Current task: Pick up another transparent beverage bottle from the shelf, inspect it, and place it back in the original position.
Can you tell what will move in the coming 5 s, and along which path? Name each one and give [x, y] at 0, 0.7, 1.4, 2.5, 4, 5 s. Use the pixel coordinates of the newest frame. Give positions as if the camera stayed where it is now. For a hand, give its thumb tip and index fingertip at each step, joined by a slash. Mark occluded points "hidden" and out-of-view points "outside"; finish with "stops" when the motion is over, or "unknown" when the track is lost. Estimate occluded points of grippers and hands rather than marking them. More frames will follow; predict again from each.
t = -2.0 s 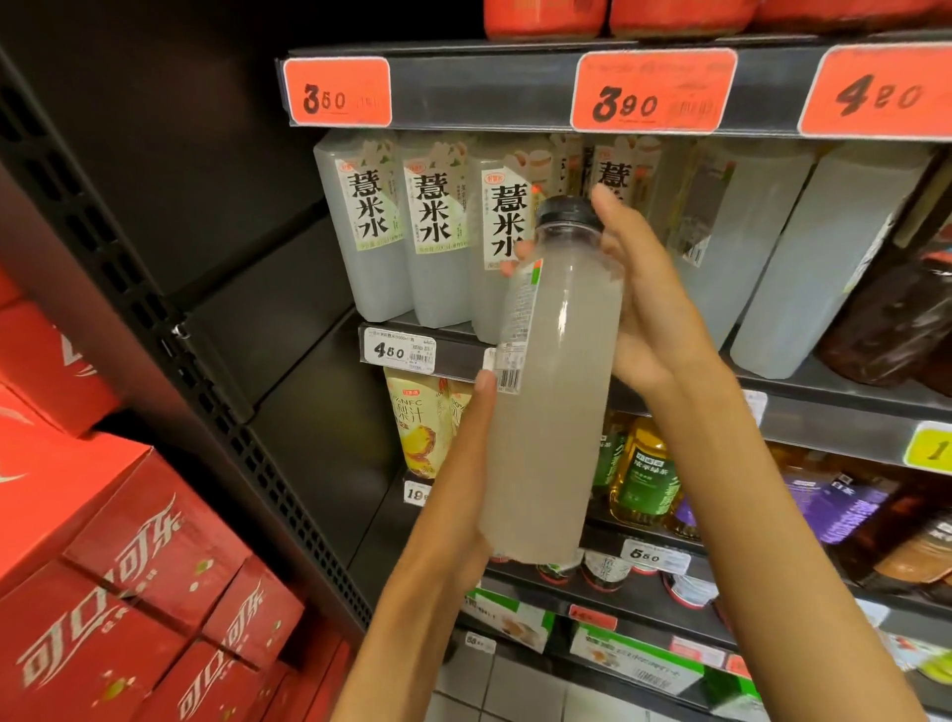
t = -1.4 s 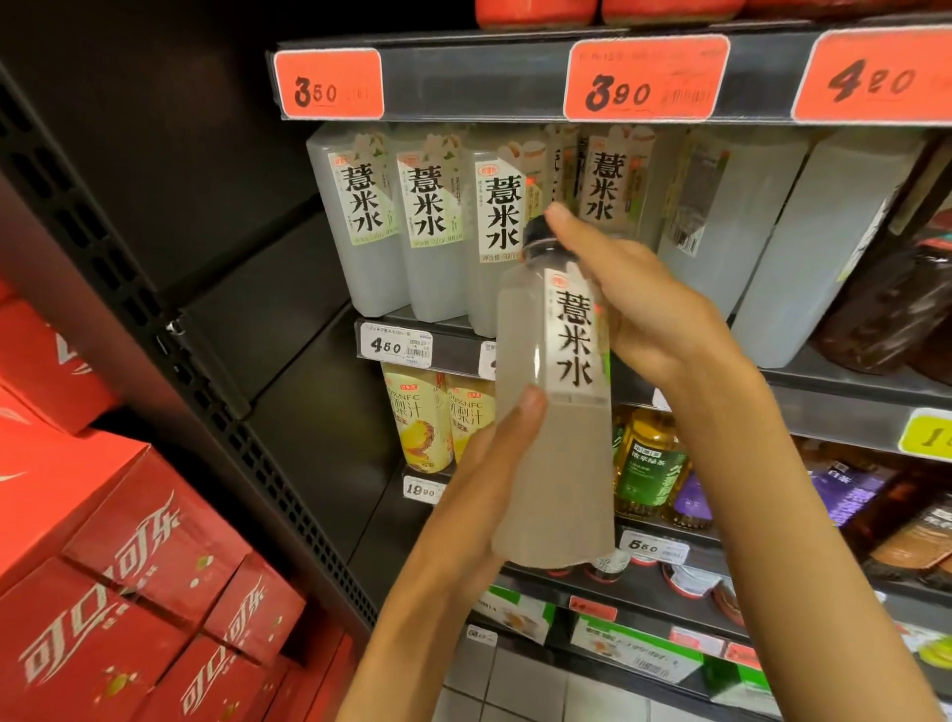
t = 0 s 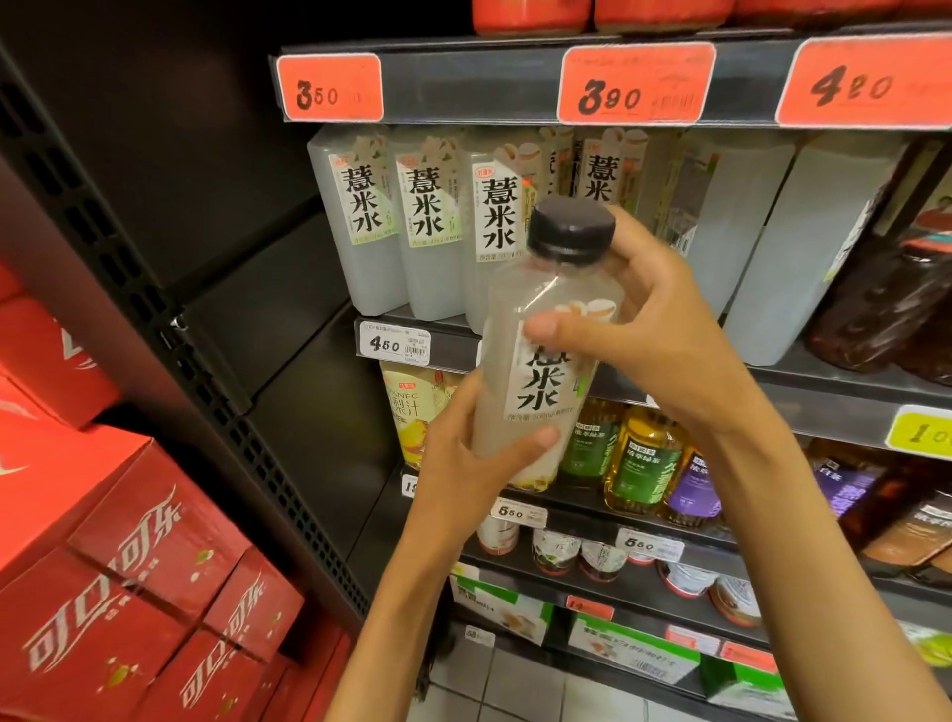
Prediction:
clear barley water bottle with black cap: [544, 354] [558, 365] [547, 342] [568, 384] [578, 391] [578, 314]
left hand: [554, 429]/[527, 365] [552, 417]/[559, 390] [555, 406]/[554, 358] [508, 378]/[568, 389] [564, 379]/[591, 365] [566, 401]/[541, 325]
right hand: [523, 326]/[534, 223] [542, 299]/[535, 225] [526, 231]/[533, 200] [573, 250]/[531, 237] [578, 261]/[534, 291] [578, 354]/[596, 218]

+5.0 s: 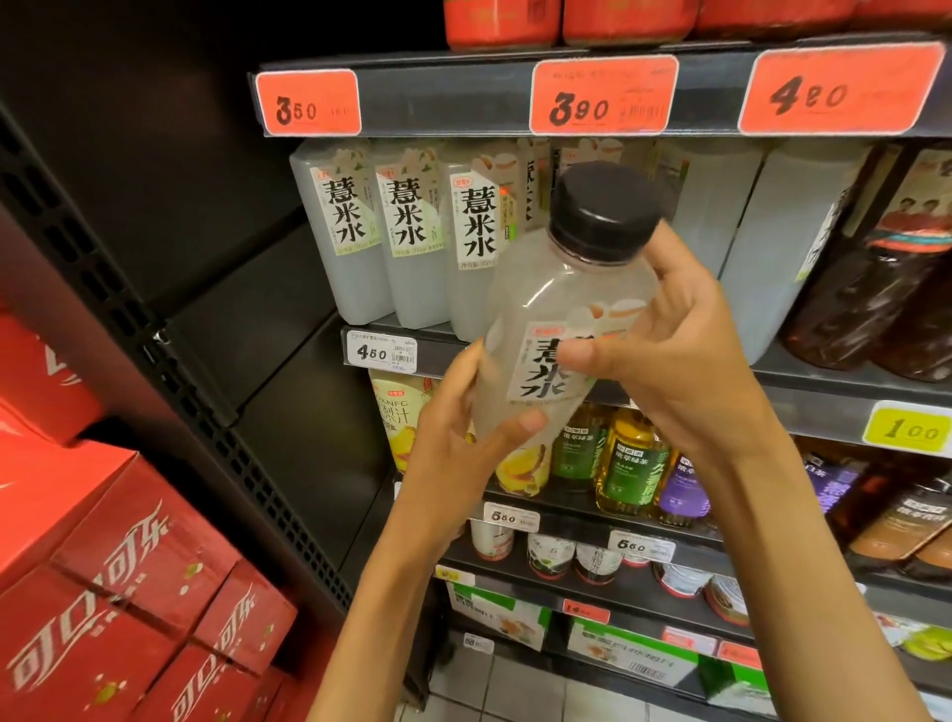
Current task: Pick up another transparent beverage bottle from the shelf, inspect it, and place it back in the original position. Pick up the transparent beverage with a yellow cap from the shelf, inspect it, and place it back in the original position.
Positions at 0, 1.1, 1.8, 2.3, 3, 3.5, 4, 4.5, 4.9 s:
clear barley water bottle with black cap: [553, 320] [569, 272] [575, 246] [569, 241] stops
clear lemon barley water bottle with yellow cap: [699, 208] [699, 208] [699, 208] [699, 208] [699, 208] [728, 223] [719, 254] [714, 258] [696, 251]
left hand: [545, 405]/[520, 331] [574, 350]/[528, 285] [582, 317]/[525, 264] [573, 311]/[525, 285] [635, 325]/[616, 283] [698, 279]/[637, 247] [653, 340]/[625, 278] [669, 338]/[626, 278] [652, 310]/[612, 262]
right hand: [552, 359]/[566, 227] [587, 198]/[579, 204] [593, 230]/[616, 219] [578, 252]/[607, 221] [717, 247]/[751, 194] [725, 271]/[740, 202] [696, 248]/[753, 173] [694, 243]/[751, 179] [669, 220]/[692, 187]

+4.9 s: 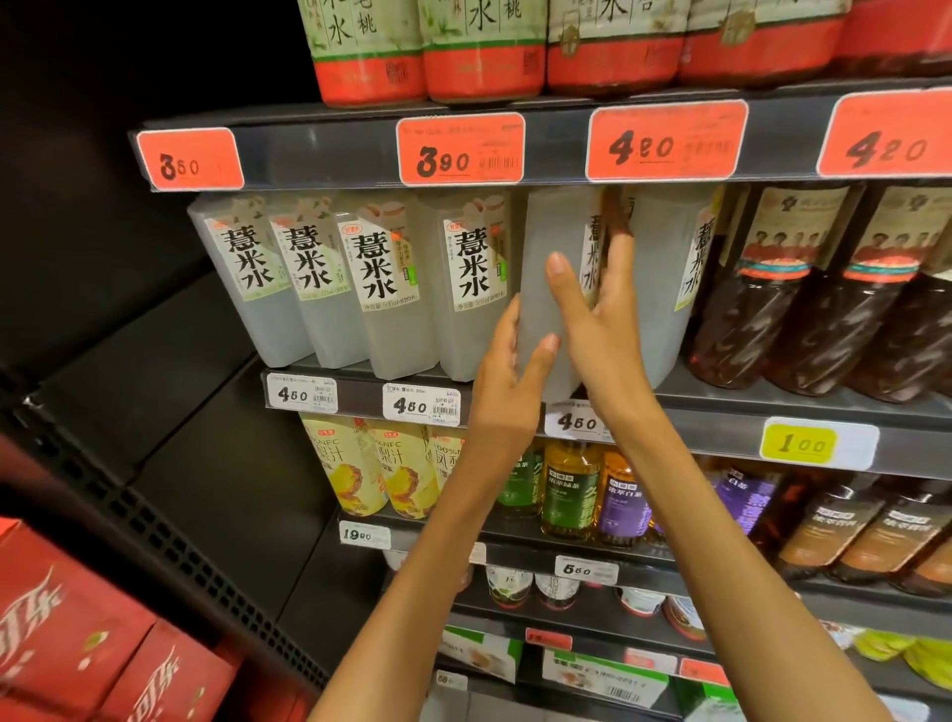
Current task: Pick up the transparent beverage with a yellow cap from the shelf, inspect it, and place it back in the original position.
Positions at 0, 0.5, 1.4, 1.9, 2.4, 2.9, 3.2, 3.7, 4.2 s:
clear lemon barley water bottle with yellow cap: [561, 290] [537, 323] [447, 429] [450, 456] [577, 410] [662, 416] [697, 436] [669, 437] [589, 444]
left hand: [551, 342]/[515, 296] [555, 402]/[534, 331] [410, 427]/[477, 409] [480, 460]/[522, 493] [510, 404]/[608, 427] [557, 403]/[623, 427] [575, 433]/[650, 439] [597, 427]/[625, 407] [572, 421]/[640, 466]
right hand: [549, 259]/[572, 226] [511, 272]/[575, 211] [467, 287]/[445, 273] [487, 295]/[464, 285] [574, 231]/[524, 239] [628, 243]/[578, 250] [639, 243]/[582, 266] [635, 208]/[559, 232] [582, 208]/[511, 247]

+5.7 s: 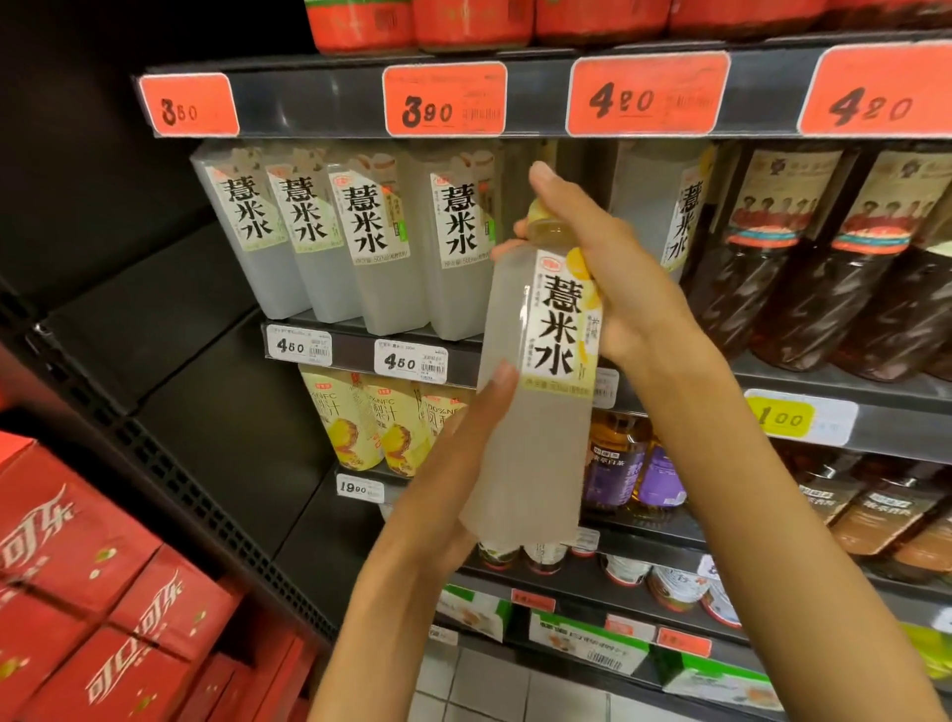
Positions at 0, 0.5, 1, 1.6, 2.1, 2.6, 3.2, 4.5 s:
clear lemon barley water bottle with yellow cap: [538, 378] [545, 383] [539, 387] [537, 353] [538, 334] [544, 344] [532, 345] [535, 368]
left hand: [510, 362]/[561, 359] [467, 322]/[521, 301] [531, 368]/[556, 346] [563, 423]/[531, 361] [542, 423]/[506, 344] [501, 381]/[547, 370] [520, 411]/[545, 370] [510, 391]/[554, 374]
right hand: [525, 180]/[519, 223] [525, 277]/[525, 303] [502, 255]/[493, 274] [529, 240]/[517, 227] [541, 299]/[515, 237] [566, 241]/[523, 201] [552, 214]/[516, 205] [527, 212]/[488, 232]

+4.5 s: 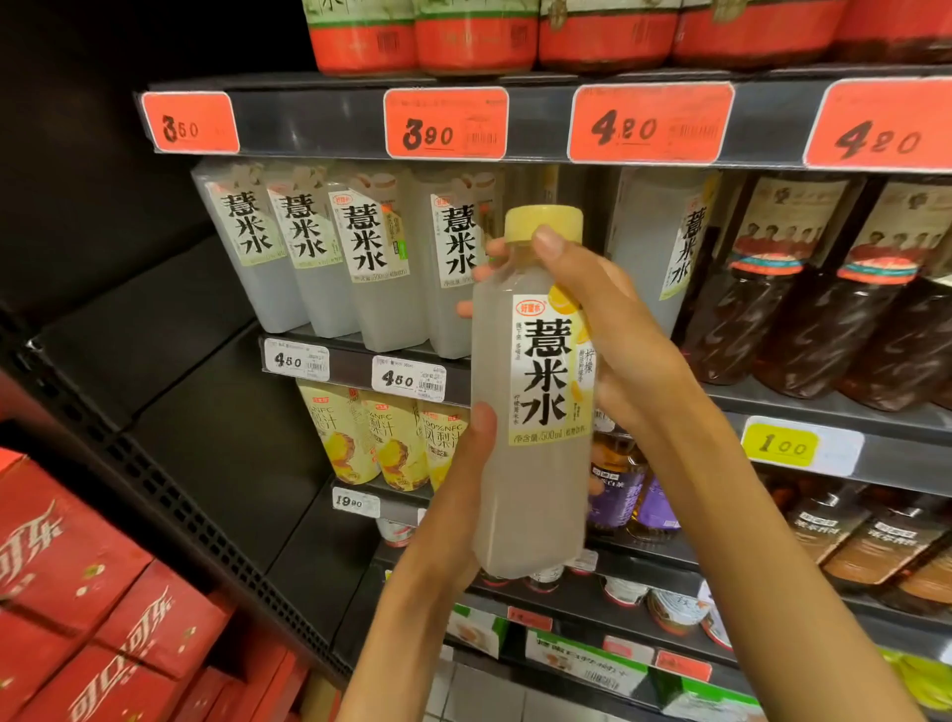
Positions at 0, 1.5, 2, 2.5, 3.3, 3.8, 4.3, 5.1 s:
clear lemon barley water bottle with yellow cap: [533, 396] hidden [535, 380] [561, 369] [566, 349] [550, 371] [544, 387] [540, 301]

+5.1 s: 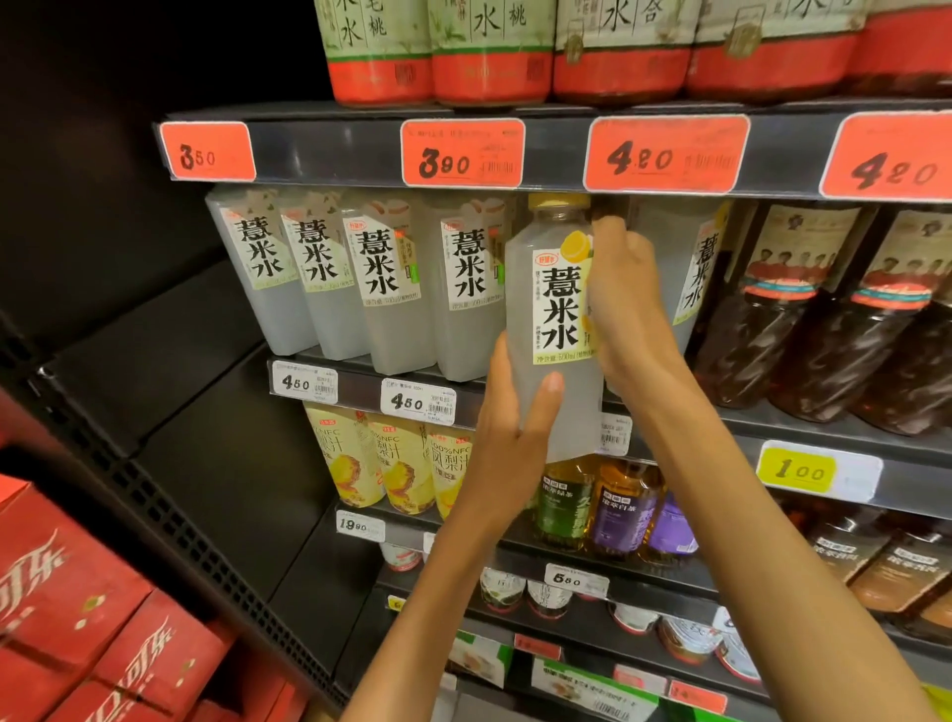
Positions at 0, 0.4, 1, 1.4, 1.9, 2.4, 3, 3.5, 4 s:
clear lemon barley water bottle with yellow cap: [555, 327] [544, 300] [544, 288] [550, 286] [561, 289] stops
clear lemon barley water bottle with yellow cap: [678, 274] [678, 274] [678, 274] [678, 274] [678, 274] [709, 306] [728, 428] [708, 497] [709, 526]
left hand: [557, 372]/[541, 319] [547, 337]/[502, 292] [541, 352]/[494, 304] [548, 349]/[509, 310] [632, 373]/[608, 320] [654, 366]/[611, 319] [614, 410]/[635, 419] [556, 423]/[620, 470] [547, 427]/[626, 437]
right hand: [590, 232]/[592, 251] [585, 206]/[573, 223] [579, 260]/[576, 291] [579, 275]/[584, 304] [722, 301]/[739, 254] [677, 293]/[711, 260] [656, 287]/[624, 275] [646, 270]/[604, 297] [633, 269]/[602, 322]

